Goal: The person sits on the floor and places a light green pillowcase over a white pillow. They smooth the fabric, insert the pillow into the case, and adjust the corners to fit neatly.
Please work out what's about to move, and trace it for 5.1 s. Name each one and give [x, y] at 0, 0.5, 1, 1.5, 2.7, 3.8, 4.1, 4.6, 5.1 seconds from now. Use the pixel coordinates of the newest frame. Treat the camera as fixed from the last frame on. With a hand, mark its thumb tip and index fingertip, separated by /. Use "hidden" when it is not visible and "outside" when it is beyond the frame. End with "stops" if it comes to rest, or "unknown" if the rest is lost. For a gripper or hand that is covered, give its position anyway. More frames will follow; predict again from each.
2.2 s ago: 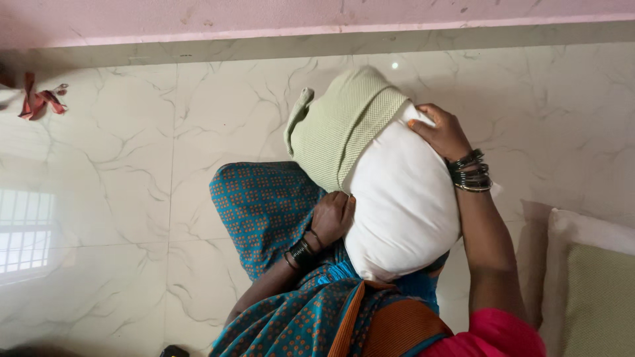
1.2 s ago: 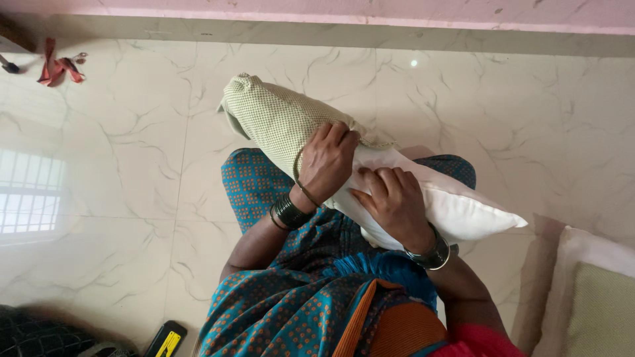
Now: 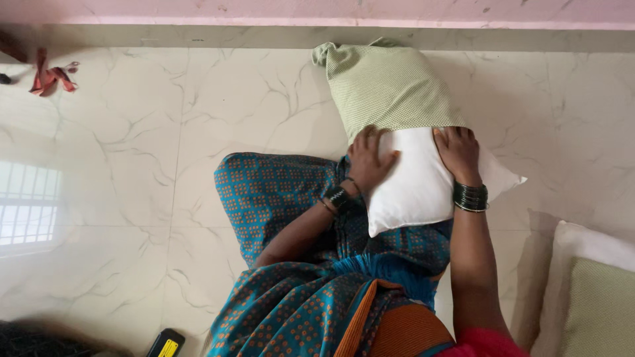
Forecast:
light green checked pillowcase: [387, 89] [388, 87] [330, 95] [321, 114] [365, 88] [350, 87] [333, 81] [290, 91] [338, 108]
white pillow: [417, 171] [414, 173] [418, 166] [421, 154] [435, 150] [379, 151] [338, 172] [333, 182] hidden
left hand: [395, 156]/[384, 130] [347, 140]/[350, 137] [342, 149]/[342, 144] [367, 182]/[363, 184] [378, 205]/[364, 172] [336, 179]/[335, 161] [325, 149]/[321, 132] [330, 137]/[336, 126] [365, 189]/[377, 173]
right hand: [432, 133]/[443, 120] [389, 163]/[400, 135] [348, 165]/[345, 149] [336, 142]/[337, 132] [354, 68]/[359, 57] [400, 138]/[409, 119] [339, 180]/[341, 153] [322, 209]/[343, 176] [342, 159]/[352, 131]

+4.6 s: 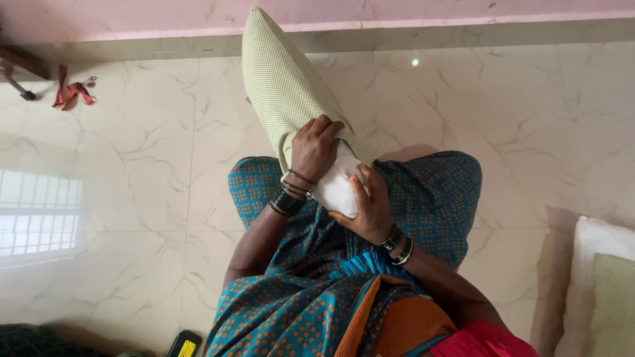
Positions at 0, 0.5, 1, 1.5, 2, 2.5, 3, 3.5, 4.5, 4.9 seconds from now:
light green checked pillowcase: [295, 94] [343, 108] [320, 141] [351, 95] [355, 98] [357, 106] [363, 104] [356, 102] [341, 92] [348, 96]
left hand: [337, 138]/[342, 127] [373, 188]/[384, 172] [323, 219]/[324, 211] [399, 176]/[400, 171] [337, 132]/[327, 105] [342, 164]/[338, 127] [311, 121]/[285, 111] [290, 122]/[282, 115] [269, 111]/[250, 110] [270, 125]/[260, 121]
right hand: [331, 210]/[350, 176] [349, 160]/[358, 131] [366, 222]/[360, 204] [448, 95]/[446, 93] [366, 86]/[379, 70] [380, 83]/[396, 66] [423, 92]/[451, 98] [436, 104]/[442, 88] [426, 103]/[429, 112] [443, 112]/[447, 116]

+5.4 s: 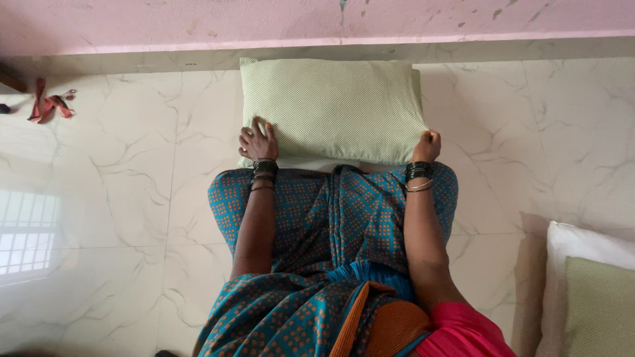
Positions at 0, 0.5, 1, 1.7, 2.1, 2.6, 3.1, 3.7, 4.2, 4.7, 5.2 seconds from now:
light green checked pillowcase: [330, 111] [333, 114] [332, 119] [332, 120] [332, 120] [332, 120] [332, 120] [332, 120] [327, 121] [273, 116] [274, 118]
left hand: [270, 125]/[256, 118] [250, 140]/[248, 127] [293, 119]/[280, 100] [315, 138]/[304, 118] [313, 139]/[302, 119] [315, 145]/[305, 121] [318, 141]/[307, 120] [327, 151]/[311, 126] [328, 146]/[313, 122] [288, 137]/[287, 126] [359, 175]/[344, 178]
right hand: [427, 126]/[427, 129] [435, 130]/[433, 131] [369, 115]/[374, 108] [364, 99]/[383, 89] [397, 115]/[417, 115] [309, 128]/[325, 109] [394, 124]/[413, 123] [300, 110]/[309, 91] [398, 100]/[407, 102] [357, 135]/[352, 128] [359, 157]/[353, 153]

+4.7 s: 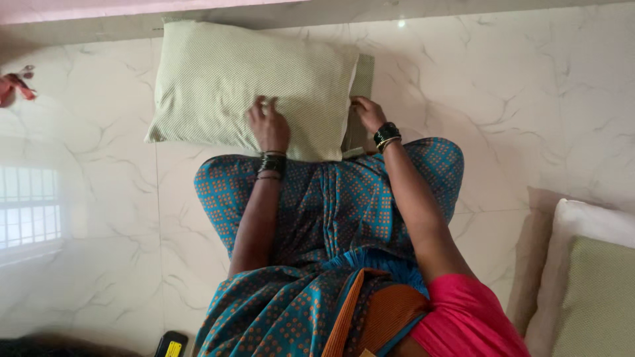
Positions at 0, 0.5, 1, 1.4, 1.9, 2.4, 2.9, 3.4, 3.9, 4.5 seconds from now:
light green checked pillowcase: [258, 91] [260, 92] [268, 113] [266, 119] [271, 120] [316, 124] [374, 134] [376, 138] [372, 136] [371, 133]
left hand: [277, 114]/[276, 101] [357, 152]/[341, 154] [355, 189]/[334, 190] [347, 198]/[330, 198] [349, 204]/[333, 199] [313, 182]/[302, 175] [295, 181]/[288, 174] [311, 187]/[309, 189] [309, 178]/[308, 183] [294, 170]/[296, 171]
right hand: [355, 105]/[350, 96] [358, 129]/[351, 124] [360, 108]/[356, 105] [367, 119]/[357, 108] [345, 163]/[350, 152] [422, 111]/[424, 105] [440, 178]/[444, 181] [457, 176]/[450, 174] [451, 175]/[442, 180] [435, 172]/[431, 167]

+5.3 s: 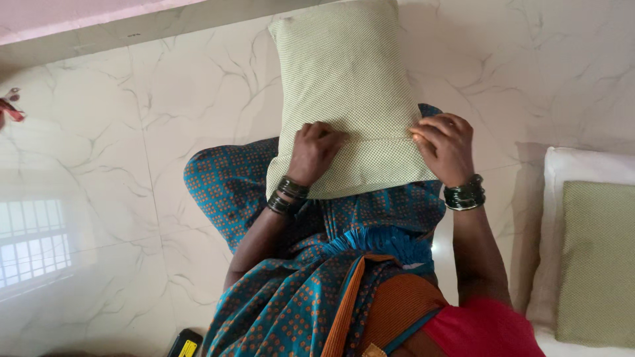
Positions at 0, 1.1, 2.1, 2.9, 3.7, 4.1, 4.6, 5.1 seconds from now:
light green checked pillowcase: [345, 101] [352, 107] [350, 105] [299, 83] [286, 72] [306, 71] stops
left hand: [340, 144]/[347, 135] [274, 200]/[274, 196] [309, 141]/[289, 119] [153, 127]/[161, 111] [253, 89]/[231, 76] [222, 83]/[200, 73] [259, 91]/[243, 77] [262, 89]/[249, 75]
right hand: [414, 138]/[414, 131] [444, 176]/[445, 173] [426, 131]/[430, 118] [321, 128]/[334, 103] [377, 75]/[386, 76] [384, 83]/[395, 79] [248, 72]/[241, 55] [236, 54]/[230, 36]

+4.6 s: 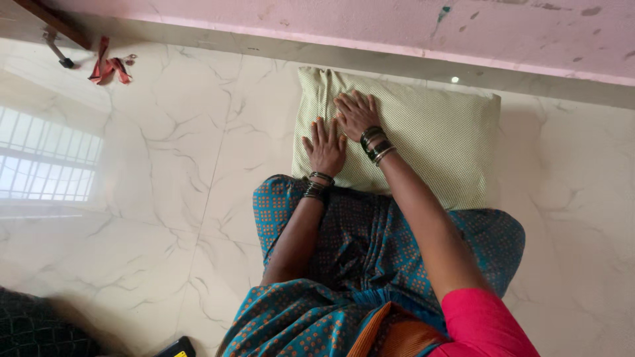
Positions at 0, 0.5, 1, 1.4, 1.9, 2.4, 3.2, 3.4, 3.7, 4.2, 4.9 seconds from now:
light green checked pillowcase: [397, 137] [397, 137] [397, 137] [394, 136] [399, 132] [394, 134] [387, 119] [387, 117] [387, 117] [387, 117] [387, 123]
left hand: [343, 137]/[333, 119] [346, 136]/[339, 119] [348, 139]/[342, 120] [300, 122]/[297, 117] [318, 141]/[313, 136] [320, 145]/[318, 134] [383, 111]/[374, 92] [377, 115]/[371, 92] [369, 114]/[357, 94] stops
right hand: [338, 115]/[338, 98] [333, 94]/[333, 77] [436, 116]/[452, 102] [402, 140]/[419, 121] [321, 142]/[327, 119] [453, 134]/[470, 122] [412, 109]/[430, 92] [384, 114]/[396, 96] [401, 125]/[423, 105] [403, 129]/[423, 109] [438, 92]/[458, 78]

